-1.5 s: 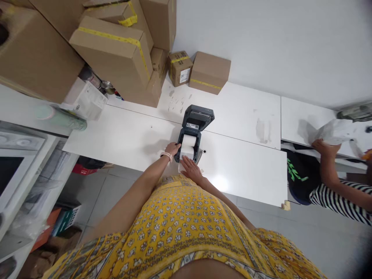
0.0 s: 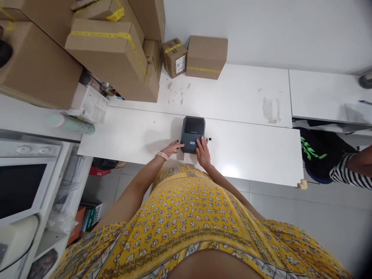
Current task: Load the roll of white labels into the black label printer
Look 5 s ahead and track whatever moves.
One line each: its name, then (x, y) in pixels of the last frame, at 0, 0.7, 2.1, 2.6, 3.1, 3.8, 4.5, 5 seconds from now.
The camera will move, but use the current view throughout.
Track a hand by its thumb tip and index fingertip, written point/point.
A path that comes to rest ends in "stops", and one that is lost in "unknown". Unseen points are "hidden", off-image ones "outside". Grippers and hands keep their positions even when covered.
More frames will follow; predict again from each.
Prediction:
left hand: (186, 146)/(182, 141) (191, 146)/(188, 140) (192, 163)/(187, 163) (192, 162)/(187, 162) (191, 162)/(187, 163) (192, 162)/(186, 162) (183, 141)/(182, 137) (184, 139)/(185, 137)
right hand: (197, 149)/(198, 139) (196, 146)/(200, 131) (197, 146)/(204, 135) (197, 146)/(204, 135) (197, 146)/(205, 135) (191, 143)/(205, 133) (196, 142)/(204, 135) (193, 143)/(204, 134)

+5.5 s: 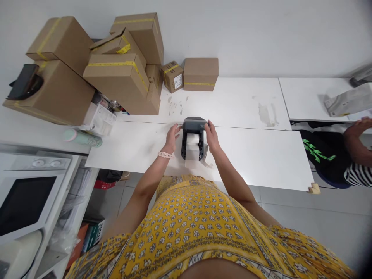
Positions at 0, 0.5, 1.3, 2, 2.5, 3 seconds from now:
large white label roll: (193, 139) (193, 139) (197, 141) (212, 126) (211, 131) (211, 131)
left hand: (176, 126)/(180, 125) (182, 145)/(180, 144) stops
right hand: (205, 127)/(208, 121) (204, 128)/(205, 122) (202, 147)/(194, 135) (208, 130)/(214, 124) (214, 146)/(214, 144) unknown

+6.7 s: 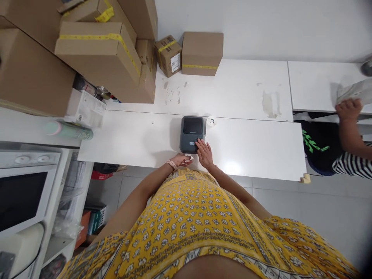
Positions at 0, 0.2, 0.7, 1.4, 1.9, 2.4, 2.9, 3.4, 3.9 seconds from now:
black label printer: (192, 135) (192, 134) (191, 135) (191, 134) (193, 132) (193, 127) stops
small white label roll: hidden hidden hidden hidden (191, 140) (191, 140) (190, 138) (218, 142) (212, 141)
left hand: (193, 158)/(191, 160) (194, 159)/(190, 161) (194, 159)/(190, 160) (176, 143)/(177, 145) (177, 122)/(182, 127) (185, 133)/(180, 131) (184, 136)/(181, 135) stops
right hand: (199, 151)/(195, 142) (198, 145)/(196, 138) (194, 142)/(197, 132) (192, 141)/(198, 130) (210, 129)/(209, 120) (209, 114)/(207, 108) (190, 140)/(189, 136) (215, 145)/(216, 141) (217, 139)/(217, 132)

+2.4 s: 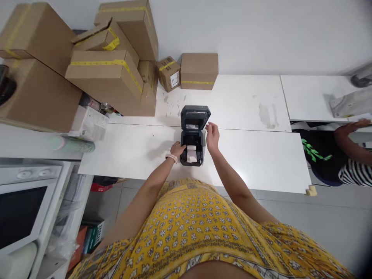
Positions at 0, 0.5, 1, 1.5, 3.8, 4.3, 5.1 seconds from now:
small white label roll: (191, 150) (190, 150) (218, 154) (212, 153) stops
right hand: (208, 128)/(207, 122) (191, 152)/(189, 147) (216, 157)/(216, 153) (217, 151)/(217, 143) unknown

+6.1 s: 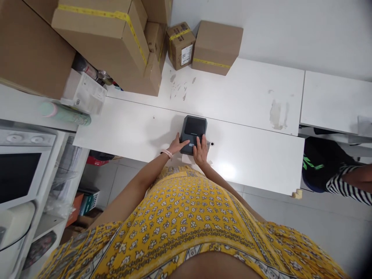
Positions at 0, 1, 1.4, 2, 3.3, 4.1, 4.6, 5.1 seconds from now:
black label printer: (193, 136) (193, 139) (193, 138) (192, 139) (195, 125) stops
large white label roll: hidden hidden hidden hidden (191, 131) (215, 137) (213, 125) (211, 128)
left hand: (189, 142)/(182, 135) (191, 161)/(187, 161) (177, 145)/(176, 142) unknown
right hand: (195, 147)/(197, 137) (196, 148)/(201, 138) (191, 143)/(206, 133) (195, 145)/(204, 138) (194, 136)/(193, 126) (217, 145)/(214, 130) (208, 130)/(216, 121) (215, 146)/(215, 137)

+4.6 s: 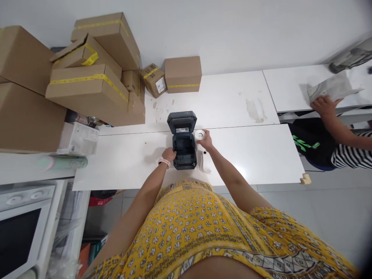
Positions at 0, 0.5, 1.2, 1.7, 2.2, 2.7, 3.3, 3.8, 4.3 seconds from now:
small white label roll: (204, 153) (204, 153) (183, 149) (185, 155) (184, 154) (184, 155) (185, 157) hidden hidden
left hand: (175, 152)/(174, 153) (176, 152)/(174, 153) (176, 153)/(175, 153) (178, 152)/(175, 153) (178, 152)/(175, 153) (184, 162)/(179, 163) (187, 171)/(184, 171) unknown
right hand: (198, 142)/(202, 132) (208, 154)/(206, 146) (182, 151)/(182, 146) (181, 151)/(181, 149) (184, 169)/(179, 162) (189, 156)/(187, 151) (194, 147)/(190, 140) (192, 166)/(189, 156) (191, 166)/(190, 156)

